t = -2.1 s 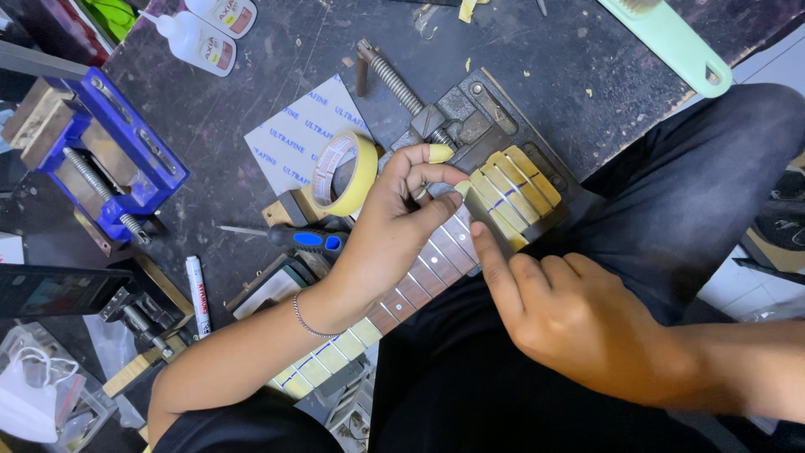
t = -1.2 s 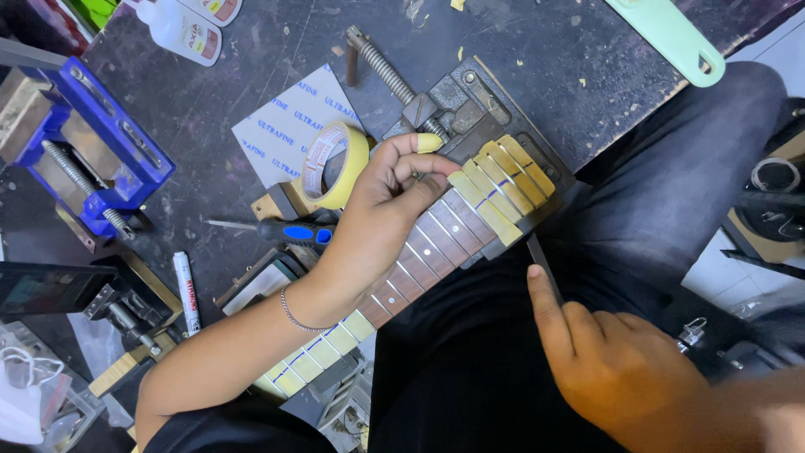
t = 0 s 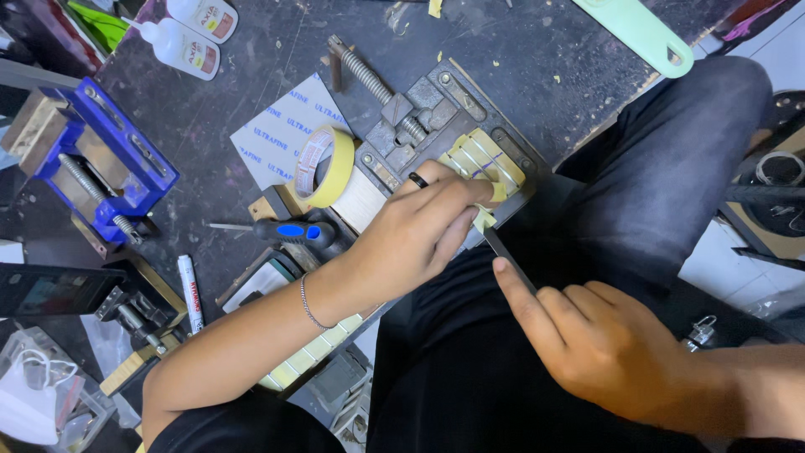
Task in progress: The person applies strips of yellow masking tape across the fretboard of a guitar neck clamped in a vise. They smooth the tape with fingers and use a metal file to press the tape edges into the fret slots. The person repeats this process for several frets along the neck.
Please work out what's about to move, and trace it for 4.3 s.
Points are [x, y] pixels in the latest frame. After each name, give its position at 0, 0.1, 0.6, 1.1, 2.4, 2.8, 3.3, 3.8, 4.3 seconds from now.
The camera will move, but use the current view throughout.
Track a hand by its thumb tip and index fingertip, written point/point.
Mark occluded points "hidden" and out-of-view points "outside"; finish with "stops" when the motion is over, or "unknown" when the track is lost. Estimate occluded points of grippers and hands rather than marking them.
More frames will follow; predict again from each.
flat metal blade: [507, 258] [506, 256] [522, 253] [538, 254] [579, 108] [576, 99] [570, 102] hidden hidden
thin yellow tape offcut: [484, 216] [483, 217] [485, 217] [467, 173] [411, 163] [397, 159] [399, 164] [378, 169] [357, 173]
left hand: [474, 210]/[492, 199] [476, 211]/[492, 198] [482, 217]/[498, 201] [466, 185]/[470, 175] [429, 198]/[394, 133] [414, 177]/[380, 120] [417, 174]/[391, 126] [367, 150]/[340, 121] [342, 142]/[311, 105]
right hand: [535, 302]/[498, 263] [537, 297]/[497, 261] [557, 301]/[514, 261] [574, 308]/[556, 293] [580, 127]/[597, 77] [576, 119]/[608, 56] [581, 123]/[618, 54] [483, 223]/[484, 110] [433, 184]/[407, 105]

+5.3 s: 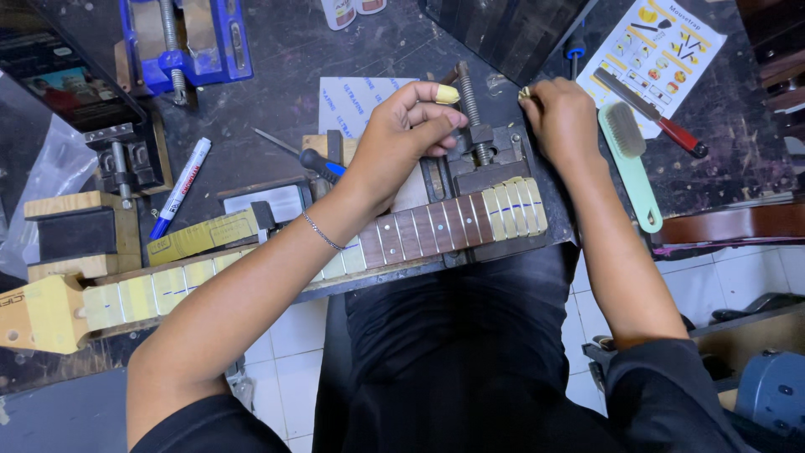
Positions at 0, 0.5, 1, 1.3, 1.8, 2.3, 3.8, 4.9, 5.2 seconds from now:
crumpled yellow tape scrap: [525, 93] [506, 88] [486, 82] [571, 85] [551, 125] [575, 160] hidden hidden [559, 149]
left hand: [454, 115]/[454, 101] [449, 108]/[447, 94] [443, 108]/[443, 94] [440, 107]/[444, 93] [441, 106]/[443, 95] [439, 103]/[440, 92] [343, 217]/[371, 201] [349, 221]/[357, 189] [346, 215]/[357, 196]
right hand: [522, 102]/[533, 96] [494, 92]/[508, 93] [481, 91]/[488, 91] [563, 82]/[567, 87] [556, 126]/[555, 127] [581, 155]/[571, 152] [577, 147]/[575, 110] [558, 154]/[551, 150] [564, 149]/[558, 132]

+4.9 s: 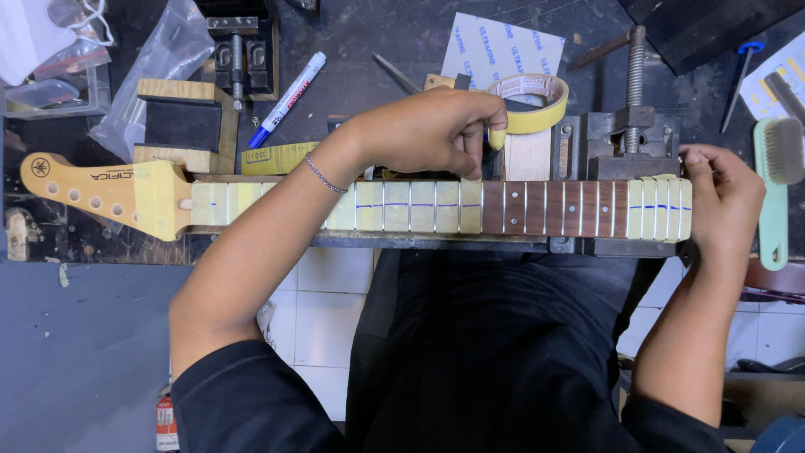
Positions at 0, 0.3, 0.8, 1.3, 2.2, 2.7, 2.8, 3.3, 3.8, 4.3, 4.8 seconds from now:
yellow masking tape strip: [470, 206] [470, 206] [470, 205] [471, 203] [469, 211] [474, 210] [477, 210] [479, 229] [481, 248] [504, 339] [552, 250]
left hand: [474, 174]/[495, 142] [470, 168]/[488, 150] [464, 170]/[482, 160] [456, 191]/[481, 165] [476, 188]/[496, 153] [479, 191]/[498, 159] [480, 190]/[499, 160] [482, 216]/[506, 212] [477, 279]/[485, 297] [522, 367]/[517, 375] [572, 237]/[580, 236]
right hand: [697, 156]/[688, 150] [711, 153]/[711, 132] [705, 165]/[714, 140] [721, 196]/[712, 182] [671, 194]/[663, 182] [676, 197]/[667, 187] [678, 197]/[668, 186] [677, 202]/[668, 190] [475, 281]/[467, 248] [503, 320]/[490, 307] [525, 282]/[512, 302]

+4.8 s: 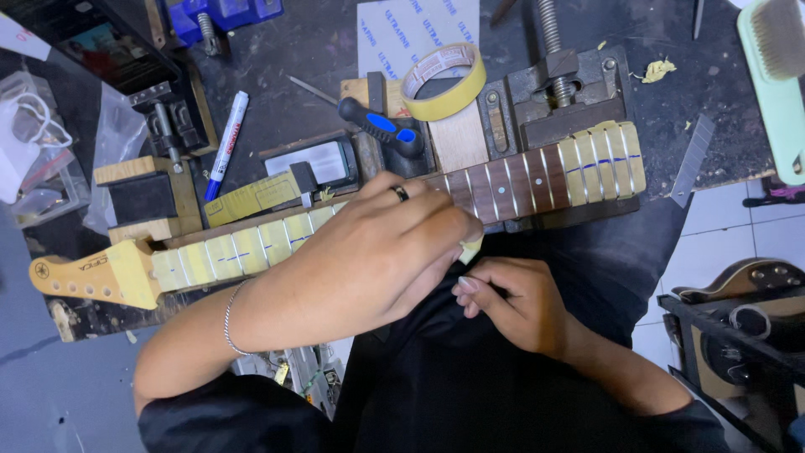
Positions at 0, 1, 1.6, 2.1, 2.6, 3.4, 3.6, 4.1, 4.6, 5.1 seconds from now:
yellow masking tape strip: [470, 249] [546, 189] [554, 184] stops
left hand: [455, 246]/[464, 242] [548, 141]/[570, 114] [565, 134]/[571, 98] [561, 136]/[565, 100] [562, 135]/[562, 100] [564, 133]/[551, 107] [563, 133]/[547, 108] [562, 131]/[541, 97] stops
right hand: [465, 281]/[462, 301] [553, 218]/[527, 237] [564, 211]/[530, 234] [564, 213]/[537, 236] stops

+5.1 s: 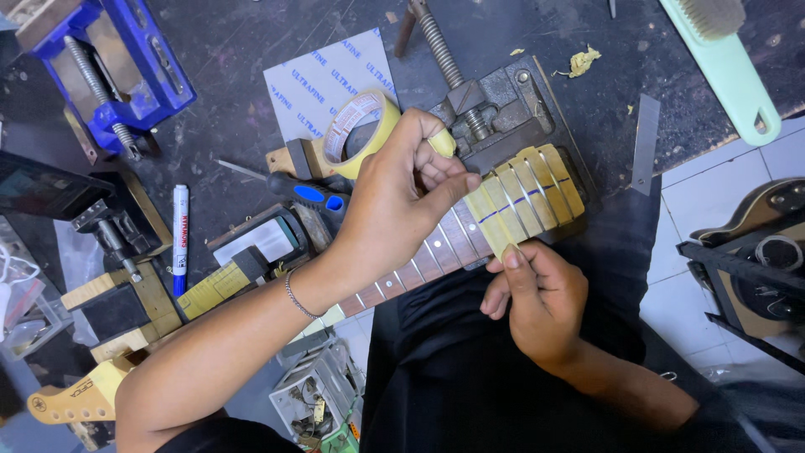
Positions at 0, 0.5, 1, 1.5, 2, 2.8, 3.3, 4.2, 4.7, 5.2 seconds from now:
left hand: [478, 179]/[442, 156] [479, 178]/[442, 161] [474, 176]/[444, 151] [465, 187]/[449, 140] [489, 234]/[437, 107] [470, 192]/[468, 89] [458, 165]/[437, 103] [457, 169]/[446, 119] [454, 177]/[448, 127] [451, 171]/[447, 127]
right hand: [513, 252]/[493, 271] [509, 251]/[489, 270] [507, 254]/[489, 271] [507, 250]/[483, 270] [503, 251]/[481, 273] [631, 251]/[598, 267] [502, 232]/[495, 102] [483, 196]/[463, 92] [519, 276]/[469, 139] [501, 236]/[475, 112]

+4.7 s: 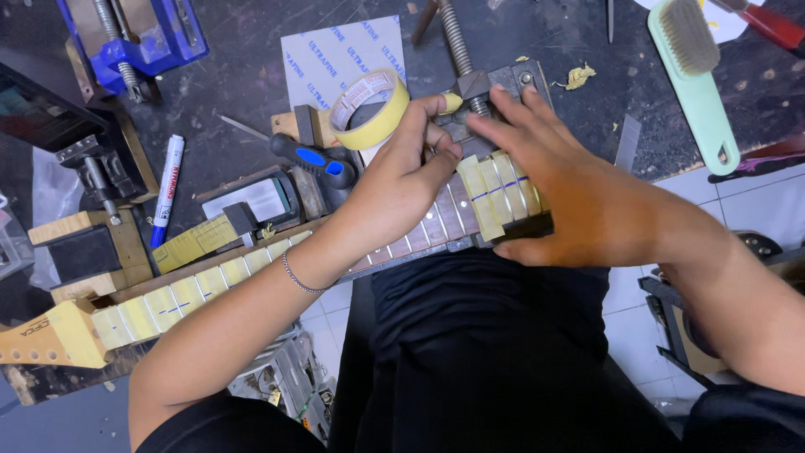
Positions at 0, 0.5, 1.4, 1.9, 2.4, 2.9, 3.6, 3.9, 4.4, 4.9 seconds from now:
flat metal blade: [626, 151] [626, 151] [626, 151] [651, 170] [499, 210] [496, 209] [491, 206] [503, 238] [512, 292] [516, 263]
left hand: [453, 153]/[454, 108] [451, 148]/[453, 109] [473, 178]/[456, 116] [460, 158]/[461, 124] [458, 180]/[457, 145] [457, 183]/[458, 146] [456, 180]/[457, 143] [454, 181]/[458, 141] [452, 175]/[454, 136] [455, 182]/[458, 141]
right hand: [500, 253]/[472, 119] [489, 213]/[482, 93] [614, 194]/[666, 97] [632, 204]/[663, 167] [515, 250]/[515, 202] [515, 249]/[511, 203] [515, 249]/[507, 205] [532, 278]/[518, 233] [550, 329]/[529, 285] [545, 302]/[534, 263]

